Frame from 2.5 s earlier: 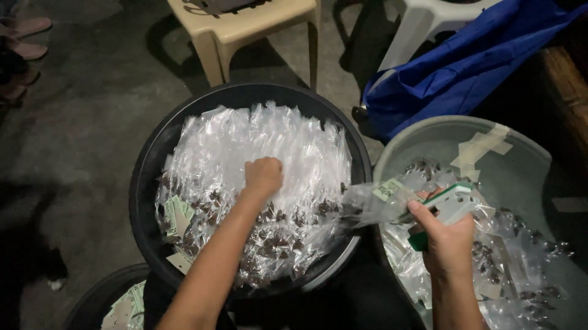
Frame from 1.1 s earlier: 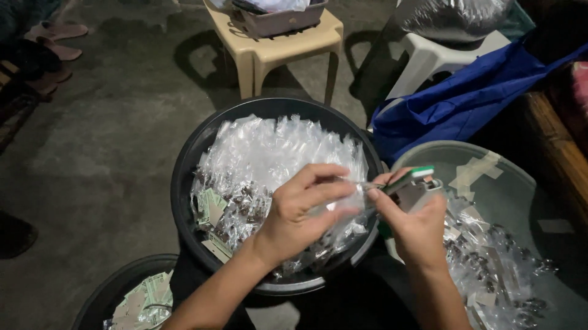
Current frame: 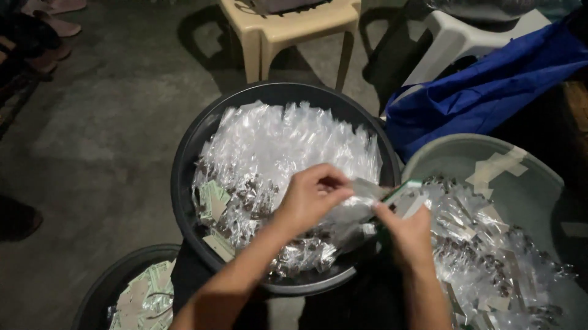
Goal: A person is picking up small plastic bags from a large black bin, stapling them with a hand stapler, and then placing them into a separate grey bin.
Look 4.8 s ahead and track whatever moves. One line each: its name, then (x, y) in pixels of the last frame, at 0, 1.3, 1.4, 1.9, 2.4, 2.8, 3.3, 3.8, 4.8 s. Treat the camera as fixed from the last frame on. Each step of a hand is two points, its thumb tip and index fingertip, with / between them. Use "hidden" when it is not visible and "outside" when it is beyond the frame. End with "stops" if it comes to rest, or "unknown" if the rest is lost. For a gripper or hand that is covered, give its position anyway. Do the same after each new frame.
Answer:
green and white hand stapler: (404, 200) (394, 199) (391, 195) (439, 205) (428, 197) (405, 162) (407, 172) (400, 170) (380, 223)
bunch of small clear bags with header card: (354, 211) (337, 195) (341, 199) (371, 224) (353, 225) (358, 229) (352, 224) (357, 238) (351, 217)
left hand: (349, 194)/(349, 186) (317, 131)/(307, 145) (334, 153)/(326, 156) (393, 213)/(412, 196) (359, 208)/(360, 190) (362, 211)/(363, 199) (352, 208)/(345, 200) (365, 218)/(355, 207) (354, 241)/(342, 187)
right hand: (374, 204)/(385, 198) (361, 200)/(373, 188) (359, 195)/(373, 185) (383, 201)/(409, 195) (383, 191)/(401, 187) (386, 147)/(389, 174) (392, 157)/(393, 178) (387, 155)/(387, 179) (353, 219)/(370, 215)

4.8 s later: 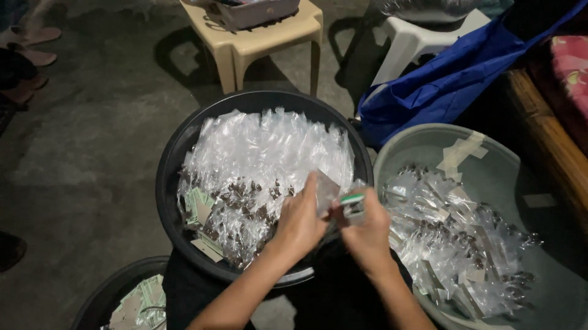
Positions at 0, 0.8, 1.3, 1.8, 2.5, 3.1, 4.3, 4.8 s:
green and white hand stapler: (352, 205) (359, 199) (363, 199) (466, 178) (414, 249) (432, 219) (372, 183) (343, 175)
bunch of small clear bags with header card: (326, 204) (323, 212) (322, 233) (384, 221) hidden hidden hidden hidden
green printed header card: hidden hidden hidden hidden hidden (202, 209) (332, 183) (318, 176)
small clear bag with dark contents: hidden hidden hidden hidden hidden hidden (272, 166) (307, 201)
left hand: (331, 226)/(316, 178) (315, 199)/(321, 174) (315, 225)/(331, 171) (344, 265)/(348, 238) (187, 185)/(192, 178) (203, 214)/(205, 211) (280, 143)/(272, 142) (297, 185)/(303, 177)
right hand: (328, 205)/(342, 199) (335, 206)/(347, 198) (352, 218)/(361, 194) (429, 188)/(452, 172) (407, 258)/(416, 236) (399, 210)/(416, 199) (344, 188)/(357, 183) (311, 185)/(326, 177)

